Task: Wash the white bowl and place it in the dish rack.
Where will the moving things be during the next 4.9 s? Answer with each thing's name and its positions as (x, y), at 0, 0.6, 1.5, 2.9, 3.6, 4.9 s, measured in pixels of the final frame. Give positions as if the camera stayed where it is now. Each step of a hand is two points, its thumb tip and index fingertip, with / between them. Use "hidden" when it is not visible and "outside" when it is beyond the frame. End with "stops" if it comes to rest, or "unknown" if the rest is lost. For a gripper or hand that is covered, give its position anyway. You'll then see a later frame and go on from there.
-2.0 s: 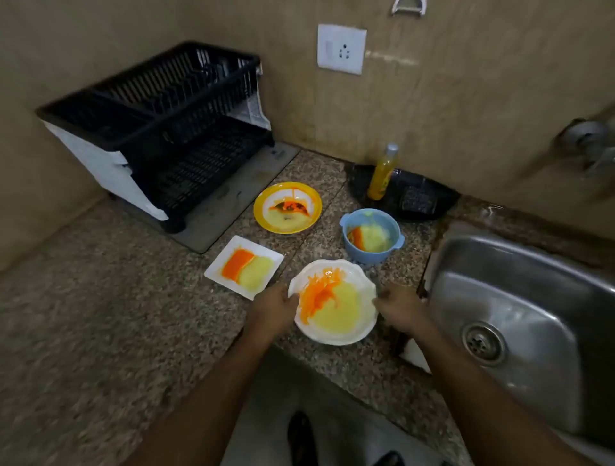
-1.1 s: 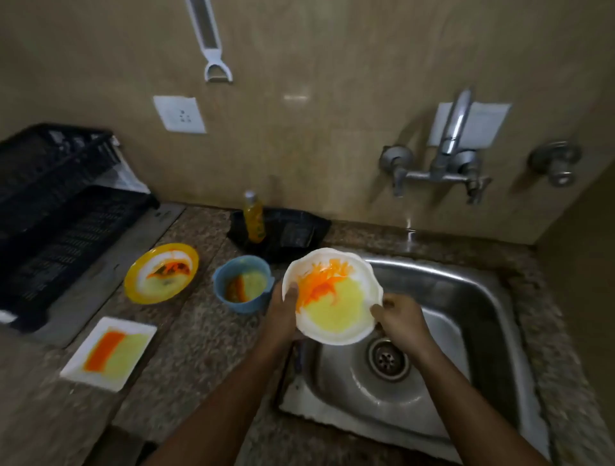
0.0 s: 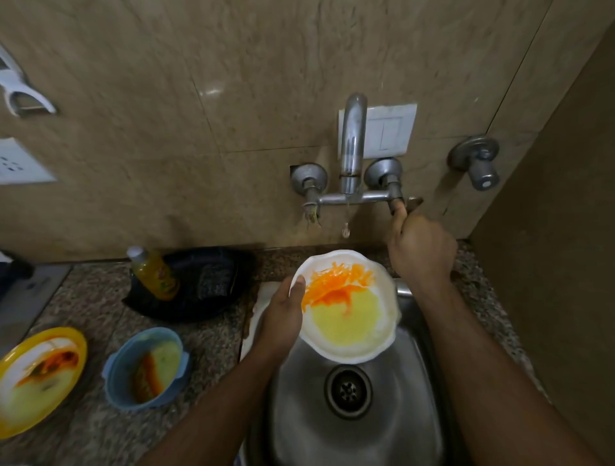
white scalloped bowl: (346, 306) (353, 312) (376, 295) (344, 301) (341, 288) (349, 278)
left hand: (299, 275)/(308, 274) (308, 277)/(321, 275) (334, 262)/(348, 266) (324, 252)/(328, 250) (318, 248)/(323, 241) (325, 244)/(330, 235)
right hand: (400, 203)/(406, 232) (399, 204)/(392, 238) (324, 324)/(328, 281) (335, 314)/(350, 275) (335, 346)/(331, 306) (356, 350)/(350, 301)

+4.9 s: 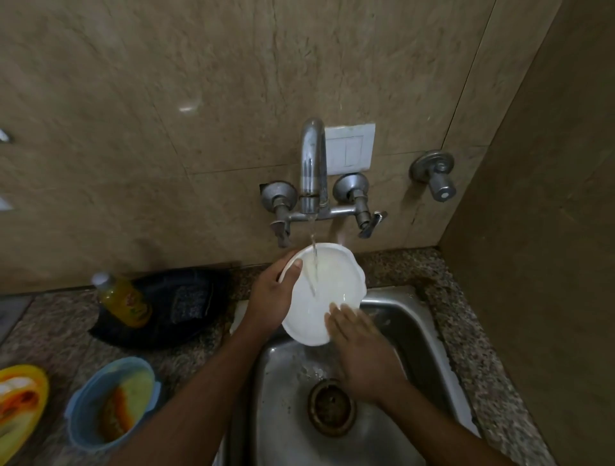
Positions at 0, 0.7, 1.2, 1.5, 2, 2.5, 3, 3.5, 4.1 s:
white scalloped bowl: (322, 293) (313, 328) (335, 315) (333, 315) (342, 321) (334, 329) (330, 327) (335, 316) (352, 294)
left hand: (296, 261)/(301, 251) (293, 277)/(303, 286) (305, 285)/(306, 280) (293, 286)/(305, 286) (302, 277)/(316, 287) (298, 284)/(310, 298) (296, 281)/(307, 297) (301, 274)/(313, 287) (314, 256)/(327, 267)
right hand: (334, 364)/(326, 316) (343, 328)/(335, 315) (362, 319)/(361, 309) (356, 322)/(361, 305) (306, 327)/(321, 290) (313, 331)/(308, 294) (306, 328)/(310, 290) (301, 319)/(310, 283) (301, 320)/(309, 276)

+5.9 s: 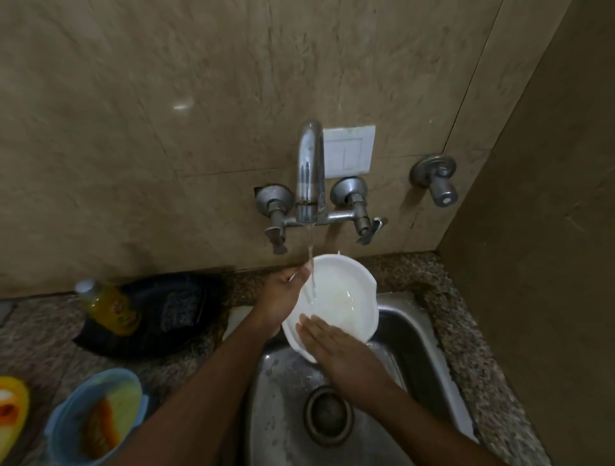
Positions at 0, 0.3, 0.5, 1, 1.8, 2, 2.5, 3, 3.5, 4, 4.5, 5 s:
white scalloped bowl: (331, 307) (328, 295) (323, 298) (337, 293) (325, 293) (323, 294) (319, 294) (312, 299) (313, 305) (311, 335) (292, 330) (344, 318)
left hand: (308, 262)/(314, 279) (304, 289)/(302, 289) (287, 270)/(296, 277) (308, 255)/(312, 261) (298, 257)/(301, 264) (292, 257)/(296, 265) (290, 256)/(291, 265) (286, 257)/(287, 272) (283, 267)/(287, 287) (282, 290)/(278, 304) (274, 278)/(274, 288) (307, 289)/(313, 289)
right hand: (319, 374)/(302, 329) (308, 341)/(299, 311) (310, 369)/(290, 319) (314, 380)/(298, 318) (307, 374)/(291, 316) (328, 361)/(314, 308) (323, 366)/(313, 311) (312, 393)/(299, 327) (300, 339)/(324, 296) (317, 341)/(313, 309) (328, 329)/(321, 320) (384, 314)/(375, 302)

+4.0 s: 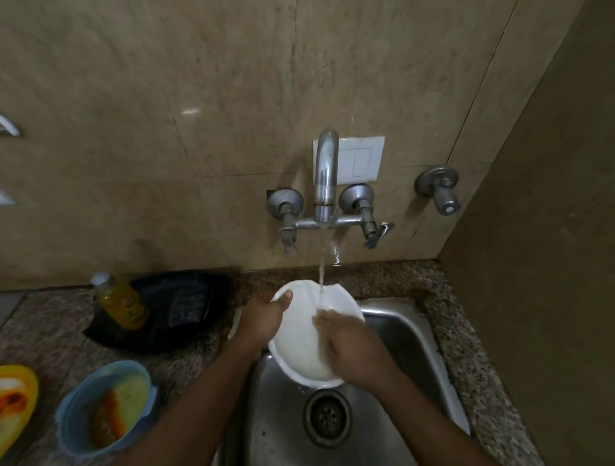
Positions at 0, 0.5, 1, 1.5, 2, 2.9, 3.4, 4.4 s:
white scalloped bowl: (316, 333) (298, 328) (349, 317) (347, 313) (309, 330) (326, 310) (314, 323) (303, 324)
left hand: (290, 289)/(285, 303) (284, 276)/(283, 287) (314, 289)/(319, 289) (319, 302)/(316, 289) (279, 323)/(289, 299) (299, 290)/(309, 278) (268, 285)/(274, 296) (264, 280)/(277, 299)
right hand: (322, 339)/(319, 308) (333, 328)/(326, 320) (387, 315)/(379, 304) (380, 327)/(373, 320) (339, 334)/(336, 323) (368, 284)/(360, 281) (323, 283)/(328, 267) (315, 270)/(304, 282)

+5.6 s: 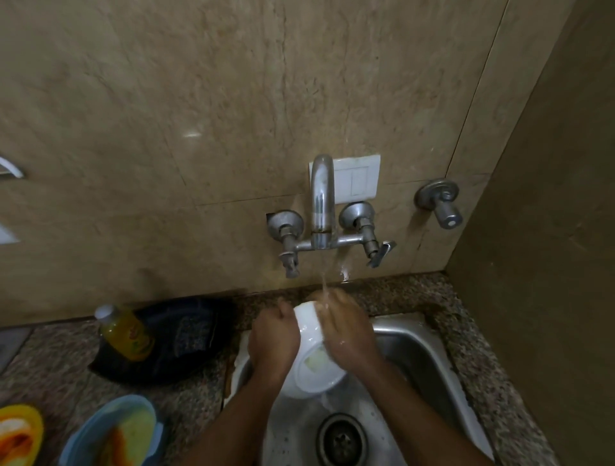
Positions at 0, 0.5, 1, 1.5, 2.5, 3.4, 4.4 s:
white scalloped bowl: (312, 351) (304, 352) (318, 357) (314, 356) (305, 350) (297, 329) (318, 315)
left hand: (276, 298)/(288, 319) (258, 314)/(266, 325) (278, 297)/(289, 311) (270, 317)/(276, 324) (254, 327)/(270, 325) (264, 332)/(275, 328) (299, 300)/(319, 301)
right hand: (331, 296)/(319, 298) (329, 296)/(321, 297) (319, 286)/(326, 316) (338, 300)/(326, 306) (324, 291)/(318, 303) (338, 290)/(325, 294) (318, 305)/(320, 293)

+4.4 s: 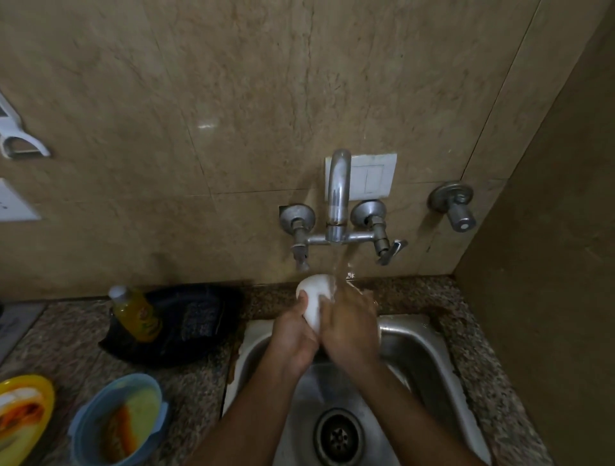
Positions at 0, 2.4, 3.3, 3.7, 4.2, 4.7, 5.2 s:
white scalloped bowl: (325, 309) (320, 330) (342, 334) (317, 338) (312, 335) (354, 321) (320, 321)
left hand: (307, 293)/(326, 295) (278, 306)/(290, 310) (304, 297)/(321, 307) (273, 299)/(288, 310) (286, 315)/(297, 321) (318, 302)/(326, 303) (281, 303)/(295, 299)
right hand: (326, 299)/(327, 288) (322, 338)/(320, 301) (381, 322)/(364, 320) (358, 301)/(344, 304) (355, 317)/(341, 311) (387, 323)/(374, 315) (359, 314)/(348, 301)

